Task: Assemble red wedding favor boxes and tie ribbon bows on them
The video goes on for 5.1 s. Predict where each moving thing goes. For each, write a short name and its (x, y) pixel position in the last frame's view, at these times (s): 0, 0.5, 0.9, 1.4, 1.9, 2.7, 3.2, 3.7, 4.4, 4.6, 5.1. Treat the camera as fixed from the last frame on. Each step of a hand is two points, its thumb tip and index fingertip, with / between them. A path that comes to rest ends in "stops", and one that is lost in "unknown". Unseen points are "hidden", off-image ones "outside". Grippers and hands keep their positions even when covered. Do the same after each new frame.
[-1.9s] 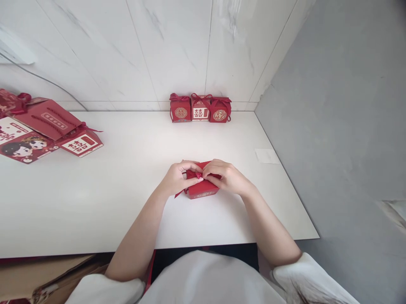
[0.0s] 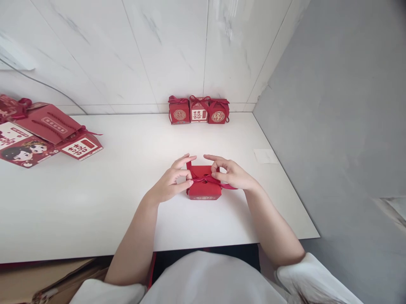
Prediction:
left hand: (192, 181)/(189, 188) (190, 170)/(191, 171) (206, 174)/(204, 175) (204, 177)/(202, 178) (206, 177)/(204, 177) (206, 180)/(204, 177) (207, 179)/(206, 178) (208, 180)/(205, 180) stops
right hand: (214, 174)/(217, 178) (214, 167)/(217, 172) (213, 172)/(215, 176) (211, 165)/(211, 169) (207, 172)/(210, 176) (213, 175)/(213, 176) (215, 178)/(214, 179) (211, 180)/(212, 182) (206, 168)/(208, 180) (213, 179)/(213, 183) (210, 170)/(207, 179)

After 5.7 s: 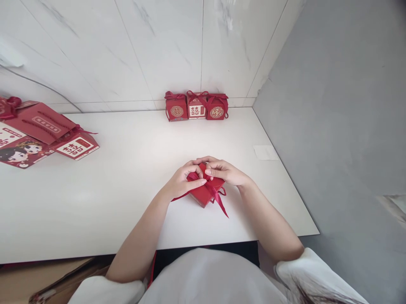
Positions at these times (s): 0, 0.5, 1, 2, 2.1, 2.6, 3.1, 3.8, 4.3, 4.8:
red favor box with ribbon bow: (206, 187) (205, 186) (203, 183) (201, 181) (201, 181) (198, 180) (201, 181) (195, 177) (198, 179) (199, 179)
left hand: (207, 180)/(202, 182) (207, 182)/(202, 182) (202, 179)/(200, 180) (195, 173)/(189, 184) (195, 173)/(189, 184) (192, 169)/(186, 181) (193, 166)/(188, 182) (189, 163)/(193, 172) (195, 170)/(186, 176) (193, 169)/(194, 172)
right hand: (206, 171)/(211, 180) (202, 173)/(206, 182) (205, 169)/(211, 176) (210, 169)/(215, 180) (210, 170)/(213, 180) (211, 167)/(211, 177) (210, 157)/(207, 170) (194, 186)/(191, 190) (215, 191)/(211, 197) (213, 167)/(207, 163)

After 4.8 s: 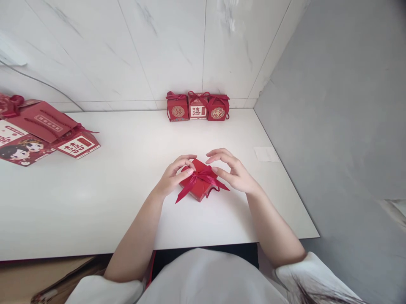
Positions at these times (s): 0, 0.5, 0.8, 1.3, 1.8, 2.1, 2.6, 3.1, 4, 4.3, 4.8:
red favor box with ribbon bow: (200, 180) (201, 180) (199, 180) (200, 182) (199, 182) (200, 182) (198, 182) (200, 182) (204, 182) (206, 182) (207, 185)
left hand: (194, 170)/(195, 173) (199, 177)/(195, 176) (191, 171)/(188, 177) (195, 171)/(187, 181) (193, 169)/(186, 181) (191, 172)/(184, 181) (192, 167)/(186, 178) (190, 167)/(185, 176) (202, 176)/(204, 177) (205, 176)/(207, 178) (207, 179)/(208, 181)
right hand: (214, 168)/(208, 164) (210, 171)/(208, 167) (208, 169)/(209, 172) (197, 178)/(198, 180) (197, 180)/(198, 181) (197, 180)/(197, 180) (199, 179)/(199, 178) (199, 177)/(200, 177) (208, 165)/(209, 178) (210, 164)/(208, 176) (216, 158)/(213, 177)

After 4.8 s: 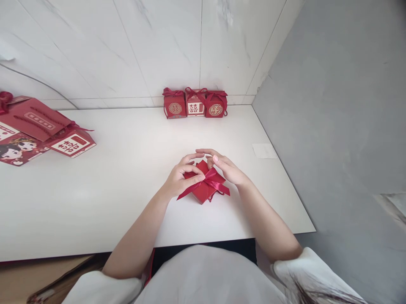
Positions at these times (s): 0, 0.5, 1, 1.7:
red favor box with ribbon bow: (204, 182) (206, 181) (206, 183) (201, 173)
left hand: (204, 176)/(205, 179) (196, 171)/(200, 169) (194, 172)/(193, 172) (194, 164)/(191, 163)
right hand: (213, 155)/(210, 174) (217, 153)/(215, 172) (212, 169)/(222, 180) (207, 163)/(206, 170)

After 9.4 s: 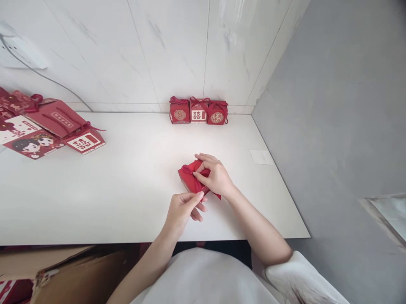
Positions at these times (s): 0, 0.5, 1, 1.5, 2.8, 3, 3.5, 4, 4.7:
left hand: (203, 192)/(205, 203) (181, 178)/(174, 190) (187, 173)/(185, 180) (190, 163)/(191, 168) (189, 171)/(190, 169) (188, 171)/(191, 170) stops
right hand: (195, 174)/(197, 176) (201, 176)/(194, 174) (200, 179)/(191, 180) (200, 182)/(192, 180) (200, 170)/(201, 175) (199, 164)/(196, 169) (193, 169)/(189, 171) stops

